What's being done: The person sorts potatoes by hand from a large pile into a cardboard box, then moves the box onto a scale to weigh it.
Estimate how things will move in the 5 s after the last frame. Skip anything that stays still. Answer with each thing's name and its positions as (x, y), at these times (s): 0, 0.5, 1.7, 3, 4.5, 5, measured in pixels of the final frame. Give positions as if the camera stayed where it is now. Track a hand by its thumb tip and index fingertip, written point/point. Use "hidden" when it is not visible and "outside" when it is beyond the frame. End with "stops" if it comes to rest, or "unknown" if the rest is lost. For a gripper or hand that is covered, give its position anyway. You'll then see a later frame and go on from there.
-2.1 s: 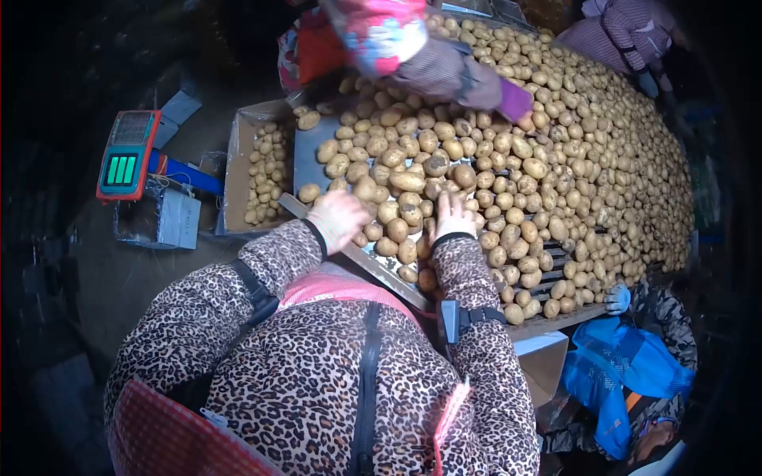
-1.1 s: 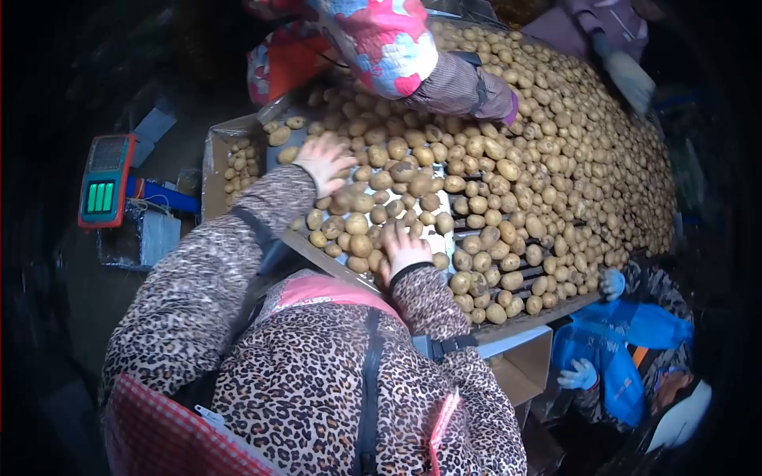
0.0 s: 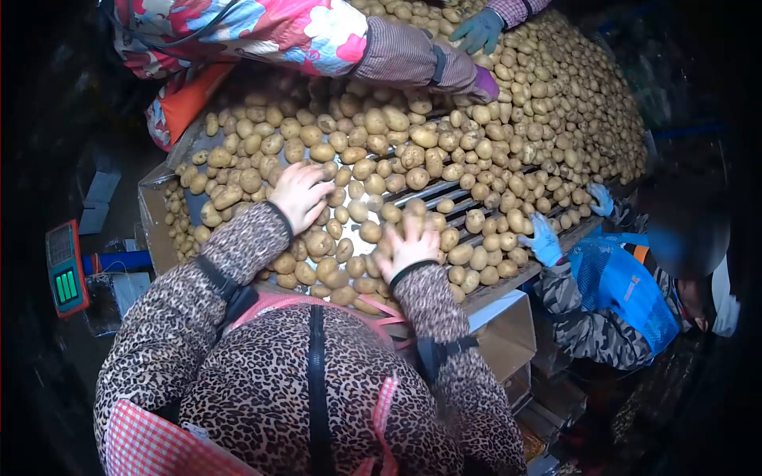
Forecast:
handful of yellow potatoes: hidden hidden (332, 234) (291, 258) hidden hidden
left hand: (322, 201)/(331, 186) (388, 168)/(392, 154) (338, 201)/(359, 219) (304, 239)/(322, 224) (380, 259)/(394, 248) (432, 267)/(419, 243)
right hand: (380, 255)/(393, 222) (397, 188)/(402, 176) (394, 246)/(399, 230) (459, 198)/(449, 197) (433, 297)/(440, 292) (434, 291)/(444, 285)

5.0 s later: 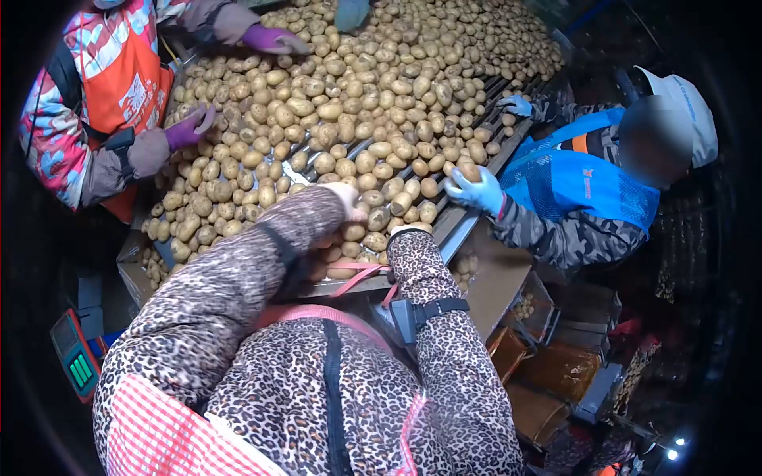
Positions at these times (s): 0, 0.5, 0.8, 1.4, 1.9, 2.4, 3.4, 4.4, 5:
handful of yellow potatoes: hidden hidden hidden (336, 179) (224, 254) (161, 307) hidden hidden hidden
left hand: (369, 219)/(352, 204) (327, 189)/(330, 190) (319, 188)/(324, 181) (344, 156)/(359, 174) (209, 235)/(228, 223) (144, 293)/(150, 290) (270, 142)/(267, 142) (266, 176)/(280, 179) (317, 182)/(319, 173)
right hand: (391, 243)/(399, 235) (402, 191)/(401, 175) (382, 167)/(382, 161) (429, 185)/(412, 174) (267, 223)/(263, 208) (317, 233)/(312, 224) (326, 205)/(329, 182) (295, 178)/(293, 150) (382, 151)/(403, 130)

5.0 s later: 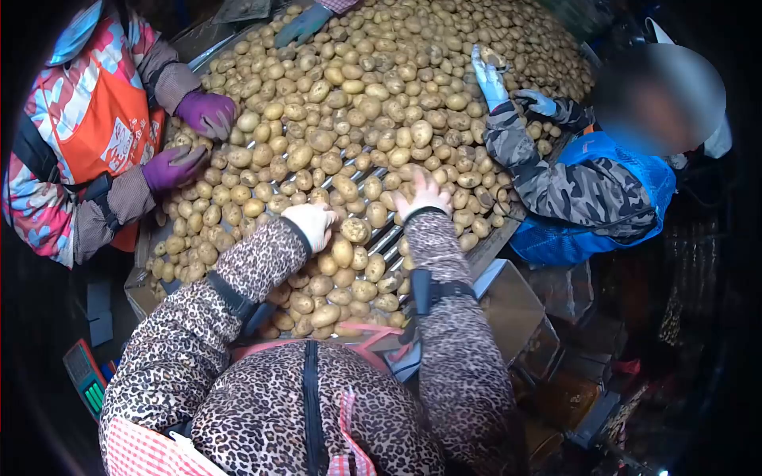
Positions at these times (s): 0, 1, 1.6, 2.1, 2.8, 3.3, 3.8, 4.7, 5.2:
handful of yellow potatoes: hidden (308, 273) (296, 282) (266, 279) (250, 288) (187, 343) (169, 341) hidden hidden
left hand: (328, 231)/(331, 221) (319, 244)/(328, 237) (278, 237)/(317, 253) (255, 249)/(283, 256) (235, 256)/(262, 262) (167, 327)/(184, 326) (153, 324)/(165, 316) (261, 305)/(267, 295) (269, 305)/(278, 297)
right hand: (401, 195)/(423, 170) (330, 238)/(331, 213) (438, 213)/(462, 201) (448, 211)/(441, 213) (384, 220)/(380, 206) (264, 311)/(261, 284) (398, 269)/(407, 250) (418, 209)/(426, 200) (435, 220)/(435, 204)

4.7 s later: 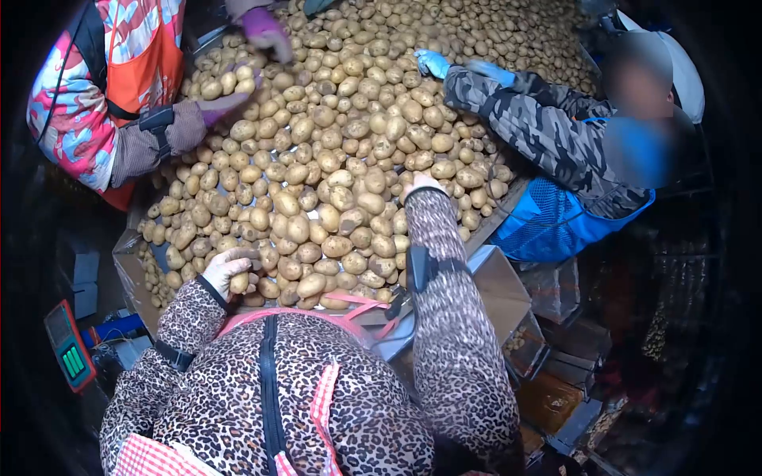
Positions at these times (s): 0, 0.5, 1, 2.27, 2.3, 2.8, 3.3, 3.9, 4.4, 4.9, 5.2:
handful of yellow potatoes: (239, 282) (245, 281) (239, 282) (278, 277) (277, 275) (199, 299) (141, 313) hidden hidden hidden hidden
pair of yellow potatoes: hidden hidden hidden (411, 230) (405, 231) (206, 282) hidden hidden hidden hidden hidden
left hand: (248, 262)/(255, 254) (256, 261)/(265, 255) (249, 261)/(259, 255) (295, 249)/(319, 248) (291, 243)/(319, 244) (180, 264)/(217, 259) (121, 305)/(132, 298) (235, 269)/(238, 257) (232, 262)/(237, 252) stops
right hand: (410, 184)/(419, 177) (426, 194)/(427, 180) (433, 221)/(434, 217) (416, 221)/(390, 215) (428, 216)/(389, 214) (207, 293)/(210, 238) (246, 277)/(246, 254) (425, 198)/(454, 183) (448, 201)/(459, 196) (436, 190)/(444, 180) (408, 200)/(413, 186)

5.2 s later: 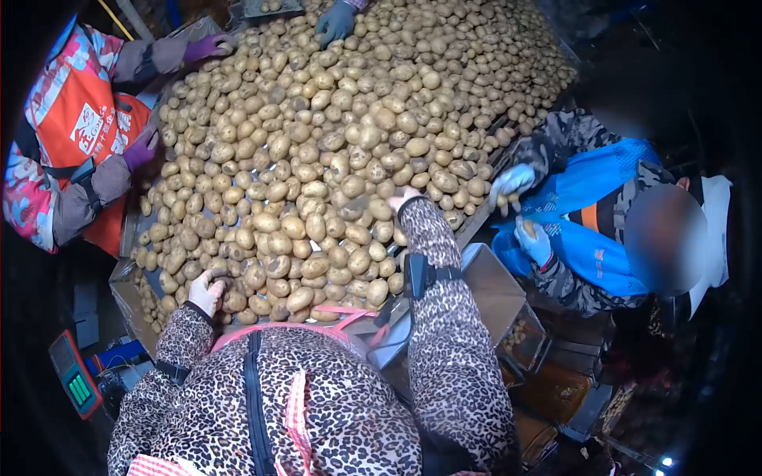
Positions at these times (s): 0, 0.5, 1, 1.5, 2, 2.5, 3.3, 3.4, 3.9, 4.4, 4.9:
handful of small potatoes: hidden hidden (433, 220) (242, 307) (166, 371) (134, 361) hidden hidden hidden hidden hidden
oval yellow potato: hidden hidden hidden hidden hidden hidden (321, 271) (335, 279) hidden hidden hidden
pear-shaped yellow potato: hidden hidden hidden hidden hidden hidden hidden hidden hidden (358, 155) (341, 274)
left hand: (223, 282)/(225, 270) (223, 282)/(226, 270) (223, 282)/(226, 271) (221, 302)/(243, 285) (149, 353)/(161, 340) (117, 362)/(122, 345) (213, 255)/(240, 244) (250, 277)/(261, 259) (252, 269)/(254, 243) (242, 278)/(248, 257) (332, 297)/(345, 259)
right hand: (389, 208)/(394, 194) (444, 204)/(452, 194) (456, 208)/(433, 197) (254, 277)/(247, 255) (162, 372)/(141, 334) (218, 324)/(219, 312) (338, 250)/(305, 247) (340, 251)/(319, 253) (323, 264)/(320, 238) (358, 155)/(360, 137) (374, 240)/(325, 236)

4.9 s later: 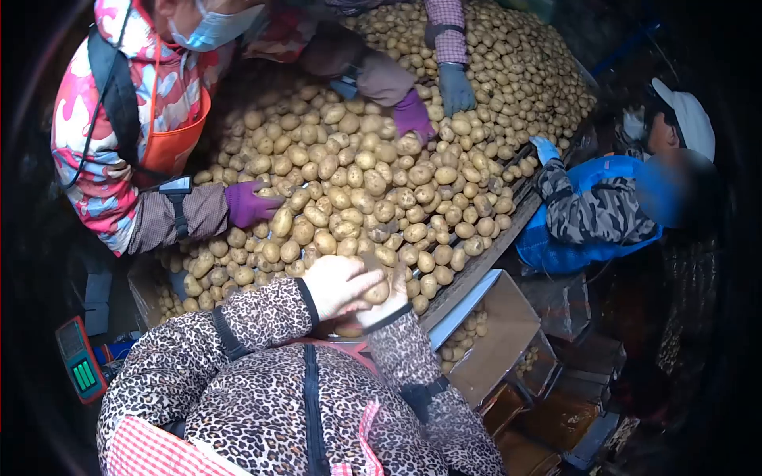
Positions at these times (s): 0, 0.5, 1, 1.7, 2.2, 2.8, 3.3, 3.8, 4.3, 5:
pear-shaped yellow potato: (374, 289) (433, 359) (421, 363) (464, 406) (500, 439) hidden hidden hidden hidden hidden
left hand: (365, 309)/(380, 276) (414, 182)/(434, 165) (416, 228)/(427, 230) (403, 321)/(413, 311) (369, 342)/(373, 337) (263, 331)/(267, 323) (244, 319)/(249, 311) (319, 327)/(325, 322) (260, 312)/(264, 302) (202, 279)/(196, 263)
right hand: (405, 260)/(360, 254) (470, 342)/(436, 347) (445, 343)/(430, 339) (492, 399)/(481, 384) (522, 436)/(516, 422) (373, 332)/(374, 314) (375, 303)/(384, 269) (454, 447)/(448, 447) (328, 314)/(322, 295) (371, 302)/(374, 273)

